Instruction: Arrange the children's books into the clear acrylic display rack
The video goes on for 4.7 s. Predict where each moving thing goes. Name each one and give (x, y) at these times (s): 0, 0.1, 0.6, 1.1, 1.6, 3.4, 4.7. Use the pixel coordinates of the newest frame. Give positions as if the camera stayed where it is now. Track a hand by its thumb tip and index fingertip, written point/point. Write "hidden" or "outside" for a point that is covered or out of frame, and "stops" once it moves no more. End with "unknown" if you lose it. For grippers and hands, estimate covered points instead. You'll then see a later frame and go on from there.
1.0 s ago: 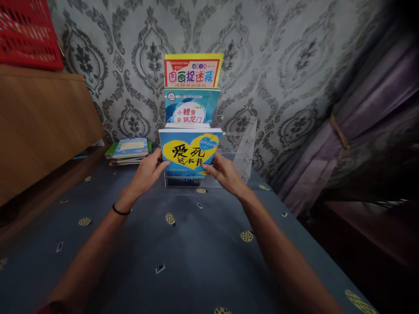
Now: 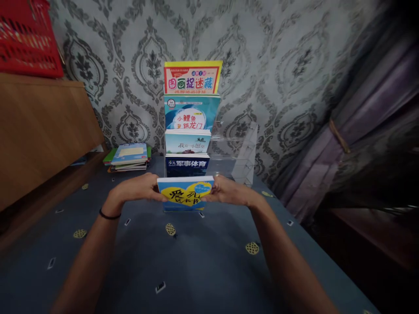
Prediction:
blue book with yellow heart cover: (185, 194) (186, 197) (177, 210) (185, 195) (191, 168) (194, 171) (193, 172)
right hand: (200, 199)/(194, 194) (201, 206)/(194, 203) (194, 226)/(194, 225) (198, 206)/(186, 195) (204, 171)/(202, 166) (202, 174)/(200, 172) (202, 174)/(199, 172)

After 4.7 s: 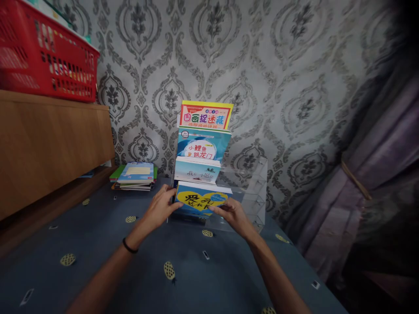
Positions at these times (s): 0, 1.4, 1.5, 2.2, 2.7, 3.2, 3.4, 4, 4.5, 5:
blue book with yellow heart cover: (200, 202) (193, 203) (192, 203) (190, 203) (191, 201) stops
left hand: (181, 202)/(183, 196) (176, 204)/(173, 205) (176, 204)/(173, 206) (175, 206)/(171, 206) (175, 207)/(170, 207) (176, 205)/(170, 200) (176, 204)/(171, 196) (176, 203)/(172, 196) (176, 202)/(174, 195) (175, 203)/(174, 198)

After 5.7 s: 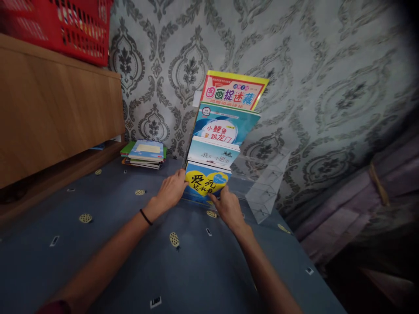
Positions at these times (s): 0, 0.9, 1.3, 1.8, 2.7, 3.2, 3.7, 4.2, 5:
left hand: (186, 183)/(184, 179) (185, 181)/(187, 174) (184, 181)/(185, 173) (184, 181)/(185, 176) (180, 176)/(181, 172) (172, 177)/(178, 179) (181, 187)/(181, 182) (176, 184)/(182, 181) (175, 185)/(182, 182)
right hand: (211, 194)/(217, 192) (213, 193)/(218, 191) (211, 195)/(216, 193) (212, 196)/(216, 200) (213, 197)/(215, 199) (211, 200)/(213, 203) (209, 201)/(211, 204) (208, 201)/(211, 206) (207, 201)/(210, 207)

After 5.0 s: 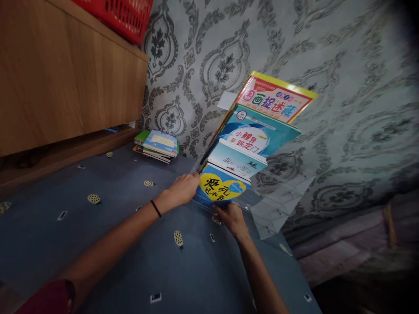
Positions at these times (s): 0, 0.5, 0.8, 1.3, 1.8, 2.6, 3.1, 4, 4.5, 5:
left hand: (188, 184)/(195, 182) (190, 182)/(196, 178) (191, 180)/(195, 180) (189, 182)/(194, 180) (196, 180)/(195, 179) (195, 181)/(197, 181) (195, 181)/(197, 181) (194, 180)/(197, 181) (195, 180)/(197, 181) (185, 165)/(192, 167)
right hand: (214, 206)/(215, 212) (215, 206)/(217, 209) (215, 206)/(217, 210) (214, 206)/(217, 211) (219, 203)/(222, 206) (219, 204)/(220, 207) (220, 205)/(220, 208) (219, 203)/(222, 205) (219, 203)/(222, 205) (223, 206)/(226, 208)

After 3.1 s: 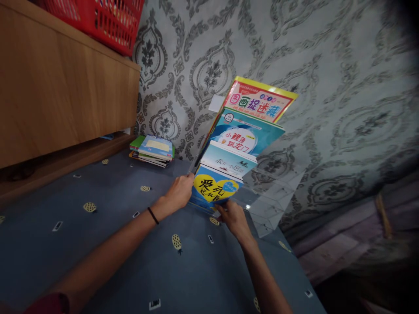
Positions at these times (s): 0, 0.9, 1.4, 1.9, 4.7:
left hand: (190, 183)/(192, 184) (190, 183)/(192, 184) (190, 183)/(192, 183) (179, 169)/(187, 170) (189, 185)/(194, 187)
right hand: (217, 205)/(217, 209) (216, 204)/(218, 205) (216, 204)/(218, 206) (218, 206)/(223, 209) (215, 208)/(219, 200)

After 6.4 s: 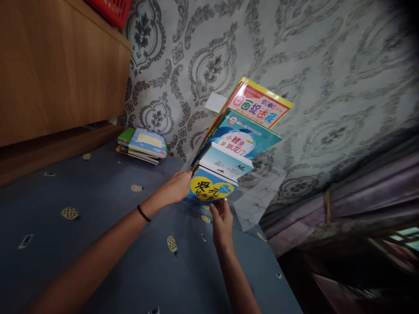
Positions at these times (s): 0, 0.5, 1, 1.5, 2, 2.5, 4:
left hand: (188, 183)/(195, 182) (187, 184)/(194, 183) (186, 185)/(197, 181) (189, 185)/(197, 168) (188, 185)/(197, 165) (191, 186)/(197, 163) (188, 182)/(200, 160)
right hand: (211, 202)/(214, 193) (209, 205)/(214, 197) (209, 206)/(212, 198) (222, 197)/(231, 186) (224, 191)/(231, 181) (227, 190)/(235, 180) (225, 192)/(230, 181)

